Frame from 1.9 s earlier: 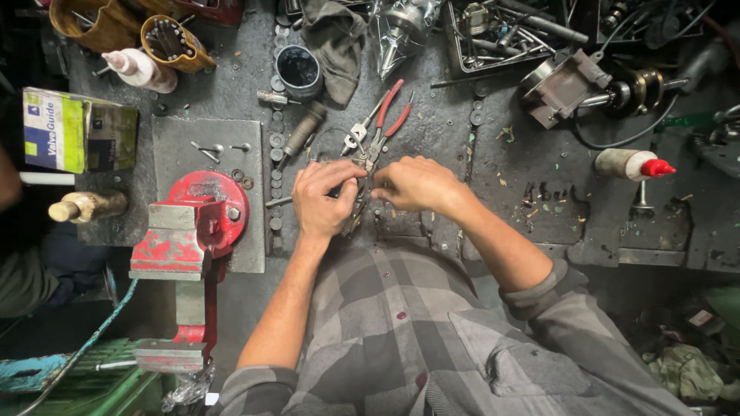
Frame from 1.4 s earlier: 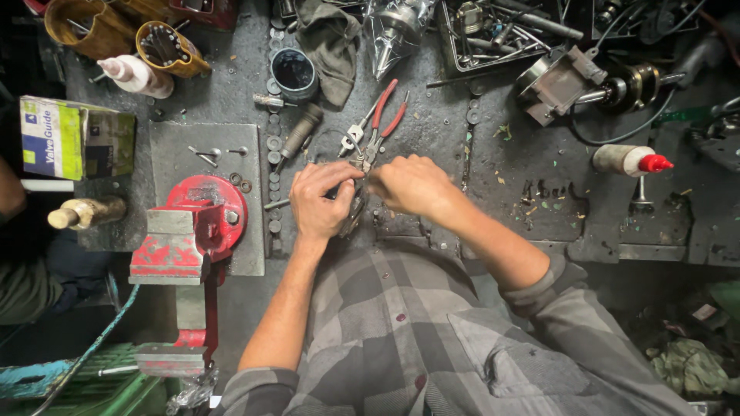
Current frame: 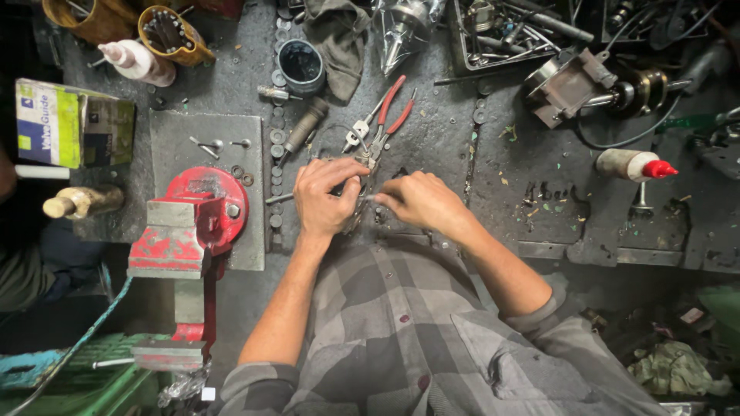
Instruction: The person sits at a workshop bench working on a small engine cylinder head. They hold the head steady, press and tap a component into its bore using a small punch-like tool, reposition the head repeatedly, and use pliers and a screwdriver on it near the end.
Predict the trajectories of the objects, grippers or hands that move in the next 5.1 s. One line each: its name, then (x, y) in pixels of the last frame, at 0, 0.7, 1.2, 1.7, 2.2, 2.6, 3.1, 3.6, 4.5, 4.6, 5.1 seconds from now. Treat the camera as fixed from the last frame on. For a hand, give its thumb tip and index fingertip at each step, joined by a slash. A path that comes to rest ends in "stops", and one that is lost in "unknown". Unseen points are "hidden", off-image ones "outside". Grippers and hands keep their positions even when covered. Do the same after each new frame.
small finned engine cylinder head: (355, 206) (357, 205) (357, 203) (322, 173) (331, 164) (332, 155) (323, 148) (331, 131) (353, 170) (354, 171) (365, 177)
small thin metal scraper tool: (369, 198) (371, 212) (383, 192) (390, 163) (362, 151) (360, 139) (340, 117) (396, 144) (362, 171) (364, 171) (374, 180)
left hand: (354, 179)/(363, 171) (355, 179)/(363, 173) (360, 178)/(369, 172) (300, 130)/(314, 121) (299, 126)/(315, 112) (300, 114)/(319, 102) (298, 97)/(320, 86) (286, 118)/(281, 112) (339, 170)/(318, 152) (352, 176)/(319, 155) (376, 180)/(321, 149)
right hand: (378, 201)/(386, 197) (383, 215)/(389, 214) (394, 194)/(401, 190) (398, 170)/(403, 161) (371, 155)/(366, 148) (367, 138)/(360, 131) (343, 118)/(336, 111) (391, 152)/(390, 131) (379, 175)/(374, 165) (379, 176)/(375, 167) (387, 185)/(383, 176)

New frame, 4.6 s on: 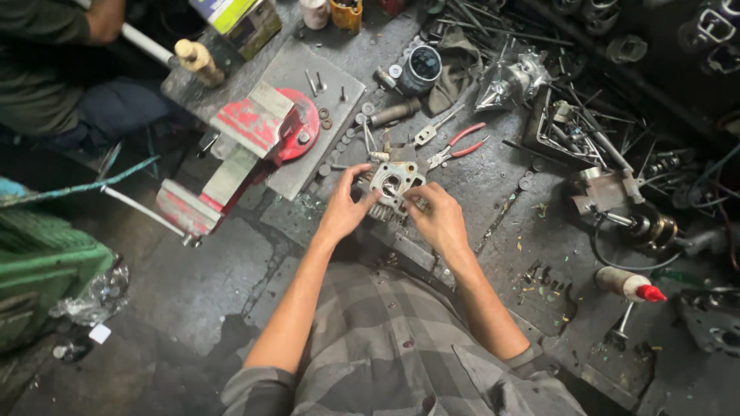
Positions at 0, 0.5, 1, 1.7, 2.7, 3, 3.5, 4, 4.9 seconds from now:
small finned engine cylinder head: (391, 187) (397, 197) (396, 206) (396, 201) (389, 207) (390, 202) (370, 209) (376, 203) (375, 204)
small thin metal scraper tool: (397, 193) (401, 205) (402, 213) (400, 206) (392, 216) (408, 211) (387, 230) (382, 214) (377, 213)
left hand: (387, 189)/(371, 158) (404, 204)/(375, 155) (403, 214)/(389, 162) (407, 212)/(389, 168) (397, 218)/(369, 176) (406, 207)/(369, 171) (352, 223)/(325, 194) (385, 221)/(353, 161) (386, 218)/(353, 163)
right hand: (407, 204)/(407, 195) (409, 215)/(410, 206) (408, 220)/(410, 211) (409, 220)/(413, 214) (399, 229)/(405, 222) (408, 219)/(414, 214) (397, 236)/(399, 228) (388, 226)/(391, 219) (384, 223)/(386, 215)

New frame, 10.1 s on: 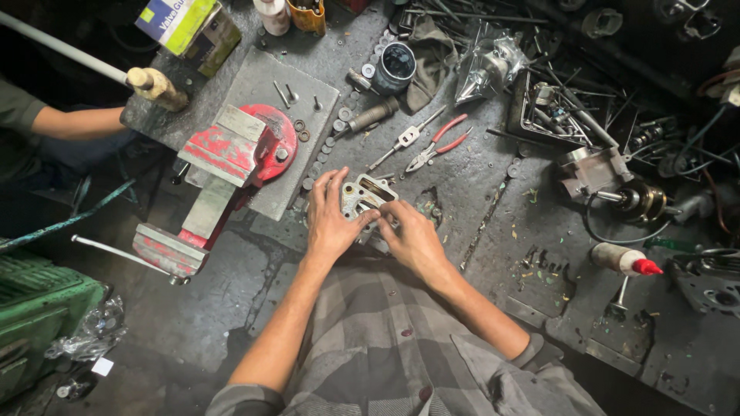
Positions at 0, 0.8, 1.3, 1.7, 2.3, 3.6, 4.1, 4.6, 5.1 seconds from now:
small thin metal scraper tool: (369, 206) (369, 208) (368, 213) (374, 212) (371, 205) (385, 230) (411, 205) (388, 212) (373, 206)
left hand: (381, 217)/(342, 168) (379, 217)/(341, 169) (379, 221)/(341, 169) (381, 226)/(342, 170) (381, 216)/(343, 167) (358, 181)/(360, 169) (361, 178)/(351, 164) (345, 209)/(316, 174) (380, 205)/(350, 162)
right hand: (380, 222)/(382, 213) (380, 221)/(382, 211) (381, 223)/(382, 212) (385, 225)/(384, 216) (385, 212)/(381, 203) (390, 236)/(393, 231) (416, 208)/(420, 203) (392, 215)/(396, 205) (380, 215)/(382, 207)

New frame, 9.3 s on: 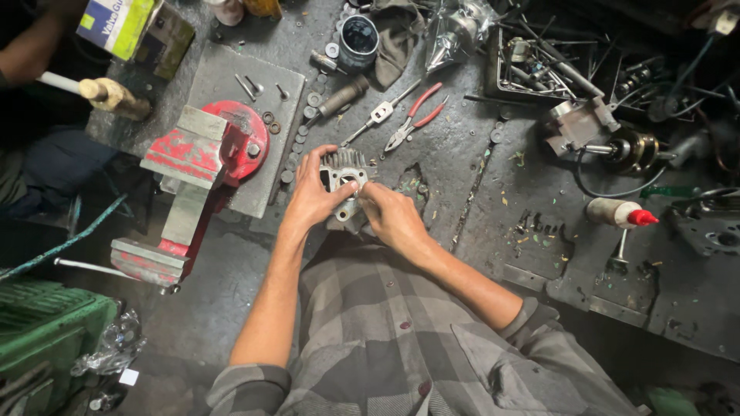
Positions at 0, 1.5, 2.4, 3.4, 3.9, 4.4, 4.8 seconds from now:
small thin metal scraper tool: (349, 184) (391, 175) (413, 177) (377, 196) (364, 195) (363, 195) (364, 187)
left hand: (358, 185)/(333, 143) (329, 167)/(328, 165) (370, 188)/(346, 131) (353, 167)/(345, 108) (368, 165)/(361, 107) (365, 164)/(356, 113) (363, 161)/(355, 111)
right hand: (363, 203)/(361, 196) (385, 186)/(385, 195) (416, 185)/(409, 183) (385, 203)/(385, 196) (371, 201)/(372, 196) (370, 200)/(370, 194) (370, 194)/(374, 190)

